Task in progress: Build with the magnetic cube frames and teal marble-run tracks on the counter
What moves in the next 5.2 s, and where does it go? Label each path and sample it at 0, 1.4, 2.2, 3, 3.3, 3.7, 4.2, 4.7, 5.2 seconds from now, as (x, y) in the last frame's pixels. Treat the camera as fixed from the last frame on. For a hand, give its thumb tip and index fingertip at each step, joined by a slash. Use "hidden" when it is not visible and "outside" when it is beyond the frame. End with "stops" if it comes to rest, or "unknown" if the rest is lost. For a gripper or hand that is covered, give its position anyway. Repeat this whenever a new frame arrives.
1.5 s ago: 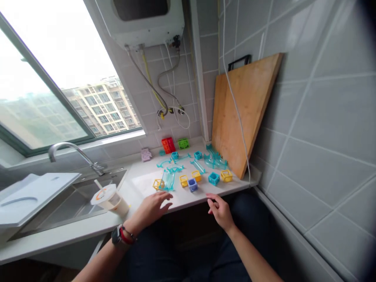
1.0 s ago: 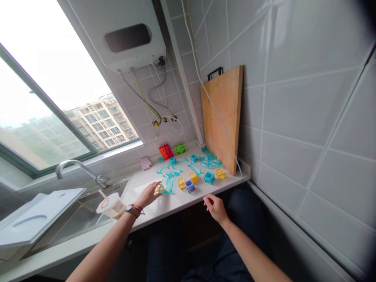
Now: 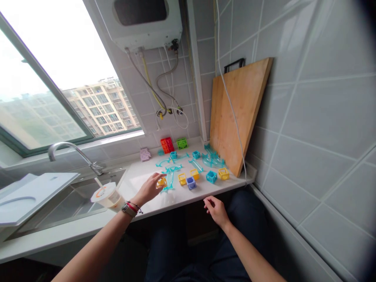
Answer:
yellow cube frame: (162, 183) (178, 188) (179, 184) (180, 186) (179, 185) (178, 185) (176, 187) (173, 187) (179, 189)
left hand: (164, 185)/(167, 177) (184, 191)/(185, 174) (183, 189)/(185, 175) (185, 188)/(184, 179) (185, 186)/(184, 180) (184, 186)/(182, 178) (182, 188)/(180, 179) (179, 187)/(175, 176) (183, 192)/(178, 177)
right hand: (205, 200)/(204, 204) (207, 200)/(206, 205) (188, 186)/(185, 183) (190, 186)/(189, 183) (191, 185)/(191, 183) (188, 190)/(188, 188) (188, 193)/(185, 189) (187, 189)/(189, 179) (186, 192)/(186, 182)

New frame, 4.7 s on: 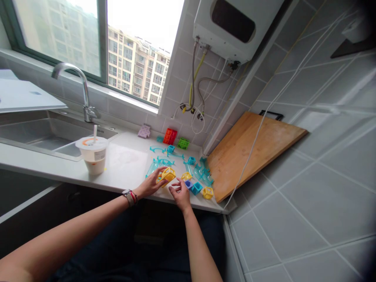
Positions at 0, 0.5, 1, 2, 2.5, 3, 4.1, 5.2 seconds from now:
yellow cube frame: (162, 178) (167, 184) (167, 185) (167, 184) (167, 183) (166, 183) (163, 175) (165, 178)
yellow cube frame: (169, 175) (172, 181) (171, 182) (172, 181) (171, 180) (172, 180) (161, 167) (164, 170)
yellow cube frame: (186, 177) (186, 177) (186, 177) (186, 177) (185, 177) (184, 174) (186, 176) (175, 181)
left hand: (167, 181)/(167, 169) (168, 188)/(171, 172) (168, 191)/(172, 173) (169, 189)/(168, 183) (169, 188)/(167, 182) (169, 188)/(167, 182) (162, 174)/(165, 175) (165, 178)/(165, 172)
right hand: (171, 187)/(176, 179) (169, 190)/(173, 180) (172, 190)/(173, 179) (191, 176)/(192, 170) (185, 178)/(188, 176) (186, 175)/(187, 169) (194, 175)/(190, 176) (178, 181)/(175, 181)

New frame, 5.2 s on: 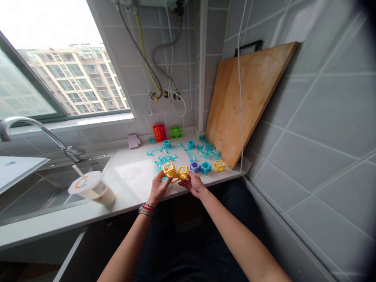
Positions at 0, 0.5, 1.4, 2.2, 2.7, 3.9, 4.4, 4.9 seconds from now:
yellow cube frame: (172, 175) (176, 176) (176, 179) (170, 178) (169, 180) (164, 174) stops
yellow cube frame: (169, 168) (171, 176) (170, 179) (165, 173) (165, 174) (156, 171) stops
yellow cube frame: (183, 172) (183, 172) (183, 176) (179, 174) (178, 177) (168, 166) stops
yellow cube frame: (220, 166) (220, 166) (220, 166) (220, 166) (220, 166) (220, 165) (208, 155) (188, 147)
left hand: (172, 176)/(170, 170) (175, 180)/(173, 170) (175, 182)/(174, 172) (174, 178)/(170, 173) (174, 179)/(169, 172) (160, 172)/(161, 168) stops
right hand: (186, 171)/(183, 173) (186, 170)/(182, 170) (184, 170)/(179, 172) (184, 170)/(180, 167) (182, 172)/(178, 173) (220, 165)/(224, 162) (213, 155)/(212, 155) (193, 144)/(191, 146)

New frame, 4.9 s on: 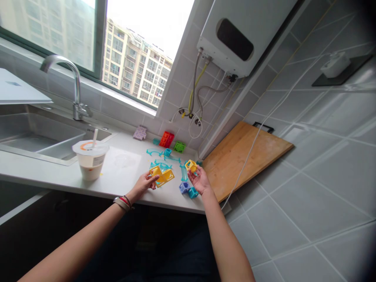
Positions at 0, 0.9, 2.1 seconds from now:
yellow cube frame: (191, 166) (172, 167) (163, 168)
right hand: (197, 167)/(195, 167) (169, 176)/(175, 166) (163, 166)/(164, 155)

